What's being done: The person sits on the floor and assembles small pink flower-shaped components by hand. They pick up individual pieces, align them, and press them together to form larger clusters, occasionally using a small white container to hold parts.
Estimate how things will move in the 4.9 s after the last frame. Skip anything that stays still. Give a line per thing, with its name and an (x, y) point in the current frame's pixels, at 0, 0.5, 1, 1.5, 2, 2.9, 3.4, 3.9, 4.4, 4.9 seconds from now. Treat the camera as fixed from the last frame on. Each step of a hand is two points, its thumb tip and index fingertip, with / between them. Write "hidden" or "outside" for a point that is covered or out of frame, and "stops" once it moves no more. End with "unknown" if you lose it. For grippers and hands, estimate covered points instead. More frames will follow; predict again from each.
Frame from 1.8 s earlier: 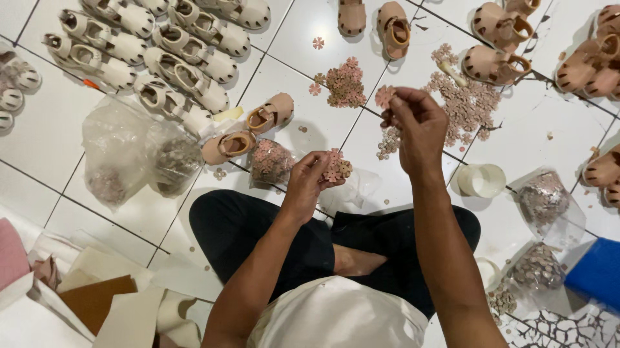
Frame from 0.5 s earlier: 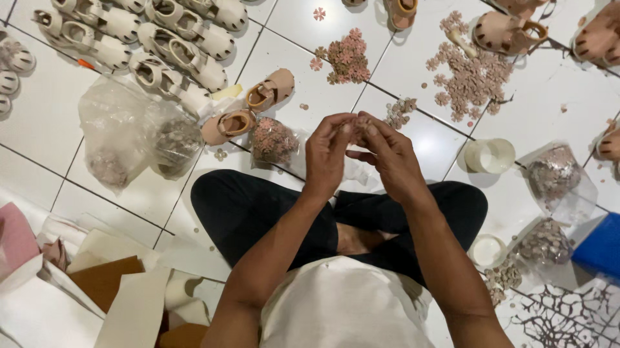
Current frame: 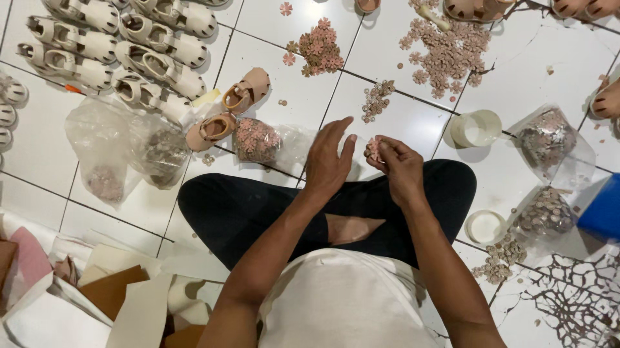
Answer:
clear plastic bag of pink flower cutouts: (260, 141) (251, 144) (229, 125) (138, 163) (141, 158) (145, 150) stops
small white plastic cup: (477, 129) (477, 129) (477, 129) (477, 129) (477, 129) (413, 111) (413, 105) (413, 105) (413, 105) (397, 88)
small pile of bright pink flower cutouts: (319, 49) (319, 49) (319, 49) (319, 49) (319, 49) (319, 49) (319, 49) (301, 19) (288, 52) (281, 35)
pile of tiny round beige discs: (377, 100) (377, 100) (377, 100) (377, 100) (377, 100) (375, 74) (369, 68) (362, 61) stops
left hand: (354, 137)/(351, 118) (267, 141)/(264, 141) (140, 169)/(122, 145) outside/(5, 188) (107, 178)/(73, 173) (394, 68)/(400, 39) outside outside (270, 9)/outside (332, 106)/(333, 82)
right hand: (382, 144)/(376, 139) (285, 151)/(284, 134) (140, 138)/(142, 136) (249, 121)/(251, 110) (436, 107)/(460, 90) (409, 85)/(437, 48) (347, 3)/outside outside (287, 8)/outside (374, 81)/(404, 50)

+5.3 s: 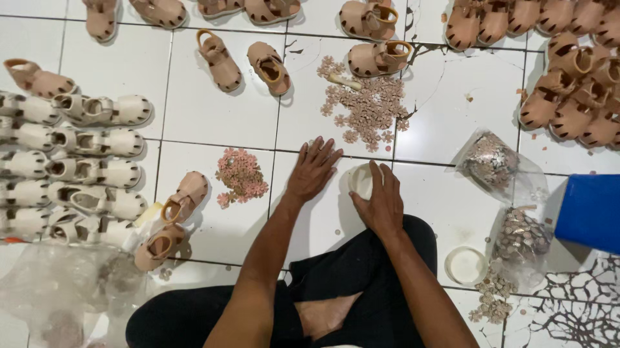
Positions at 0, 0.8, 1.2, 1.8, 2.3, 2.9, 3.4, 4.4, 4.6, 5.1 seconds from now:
small white plastic cup: (365, 181) (345, 169) (352, 169) (350, 183) (350, 183) (345, 175) (273, 167) (244, 161) (257, 135) (236, 138)
pile of tiny round beige discs: (318, 151) (294, 143) (294, 143) (294, 143) (294, 143) (294, 143) (294, 143) hidden hidden (310, 144)
left hand: (344, 165)/(352, 138) (313, 203)/(314, 172) (307, 191)/(297, 171) (307, 254)/(301, 237) (312, 258)/(310, 240) (272, 218)/(265, 201) (285, 184)/(250, 144) (262, 173)/(223, 148) (276, 148)/(238, 121) (258, 148)/(216, 126)
right hand: (348, 194)/(372, 157) (324, 191)/(348, 146) (336, 184)/(359, 146) (358, 202)/(357, 188) (367, 270)/(366, 257) (327, 202)/(350, 148) (259, 190)/(268, 139) (260, 139)/(254, 117) (285, 142)/(283, 119) (255, 150)/(248, 124)

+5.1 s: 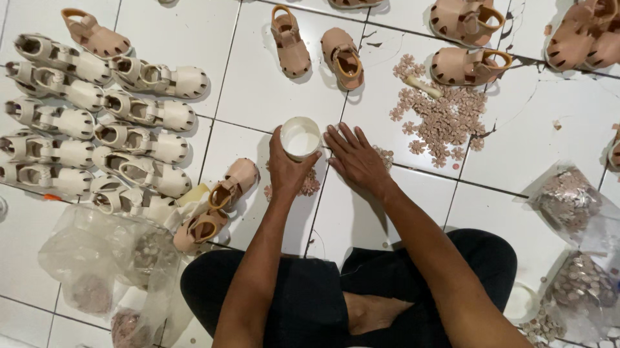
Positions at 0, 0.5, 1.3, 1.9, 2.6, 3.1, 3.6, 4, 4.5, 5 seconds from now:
small white plastic cup: (300, 138) (322, 133) (317, 143) (342, 143) (311, 138) (350, 142) stops
small pile of bright pink flower cutouts: (295, 179) (295, 179) (295, 179) (295, 179) (295, 179) (301, 171) (283, 175) stops
pile of tiny round beige discs: (382, 159) (386, 162) (393, 167) (378, 172) (392, 166) (393, 182) (390, 192) stops
pink flower cutout: hidden hidden hidden hidden hidden hidden hidden (324, 195) (324, 191) (317, 174)
left hand: (324, 153)/(281, 122) (345, 149)/(303, 114) (331, 164)/(301, 125) (349, 170)/(317, 118) (328, 157)/(294, 120) (307, 164)/(296, 147) (300, 193)/(299, 185) (329, 188)/(329, 188) (331, 192)/(330, 185) (309, 172)/(314, 167)
right hand: (322, 156)/(319, 127) (346, 158)/(353, 124) (343, 140)/(341, 135) (366, 177)/(378, 150) (337, 154)/(338, 123) (372, 194)/(374, 177) (304, 191)/(309, 187) (334, 167)/(344, 142) (329, 152)/(344, 123) (346, 156)/(355, 145)

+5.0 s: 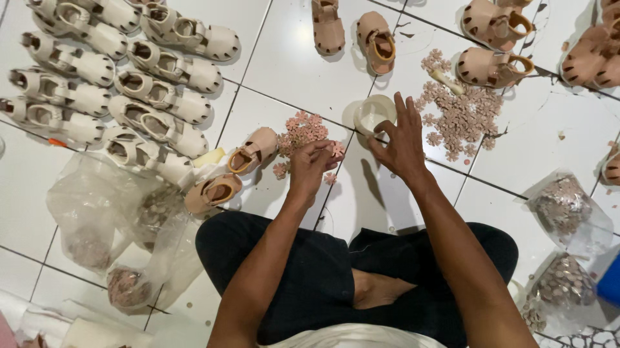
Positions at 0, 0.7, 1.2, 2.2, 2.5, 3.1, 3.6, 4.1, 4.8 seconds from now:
pink flower cutout: (337, 149) (357, 166) (361, 170) (340, 175) (345, 175) (366, 181) (374, 188) (378, 192) (377, 195)
left hand: (330, 146)/(334, 142) (350, 166)/(356, 163) (356, 172)/(360, 168) (333, 174)/(338, 173) (339, 175)/(344, 175) (360, 181)/(365, 180) (370, 190)/(374, 186) (369, 192)/(376, 190) (370, 198)/(376, 195)
right hand: (366, 136)/(375, 127) (361, 185)/(364, 173) (365, 186)/(367, 172) (417, 167)/(428, 148) (418, 166)/(425, 149) (402, 192)/(421, 177) (385, 195)/(405, 181) (382, 206)/(405, 189) (386, 208)/(410, 189)

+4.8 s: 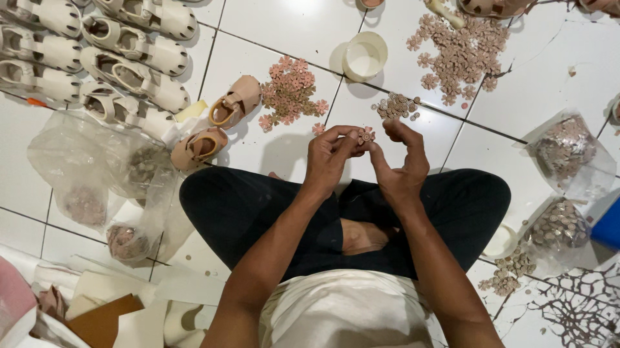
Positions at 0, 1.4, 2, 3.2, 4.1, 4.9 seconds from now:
small pile of bright pink flower cutouts: (290, 91) (290, 91) (290, 91) (307, 91) (301, 93) (301, 93)
pink flower cutout: (366, 135) (340, 113) (316, 34) stops
left hand: (356, 134)/(364, 132) (341, 107)/(345, 108) (293, 31)/(287, 14) (306, 81)/(300, 44) (332, 108)/(334, 105) (318, 97)/(321, 92)
right hand: (373, 143)/(395, 120) (383, 141)/(395, 123) (395, 134)/(403, 124) (399, 134)/(408, 121) (373, 94)/(383, 70) (357, 78)/(364, 67)

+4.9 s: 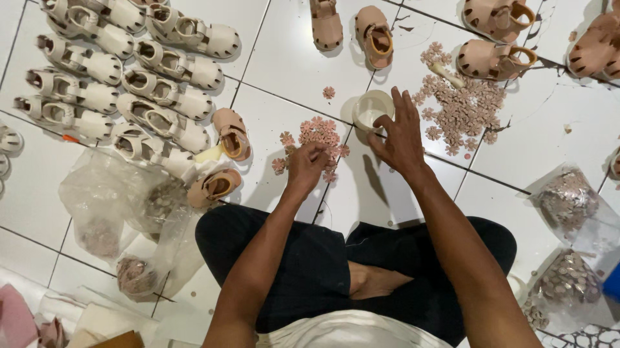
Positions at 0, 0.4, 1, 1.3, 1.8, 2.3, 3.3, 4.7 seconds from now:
pink flower cutout: (329, 155) (346, 168) (359, 169) (363, 168) (364, 171) (353, 175) (353, 179) (369, 190)
left hand: (329, 151)/(332, 146) (340, 168)/(344, 166) (351, 164)/(359, 165) (355, 167)/(363, 166) (355, 167)/(362, 168) (341, 168)/(352, 171) (343, 175)/(352, 177) (365, 185)/(373, 185)
right hand: (367, 135)/(373, 126) (359, 175)/(367, 158) (363, 184)/(363, 173) (366, 185)/(362, 172) (363, 186)/(369, 180) (433, 167)/(447, 147) (420, 163)/(443, 145) (372, 193)/(392, 175)

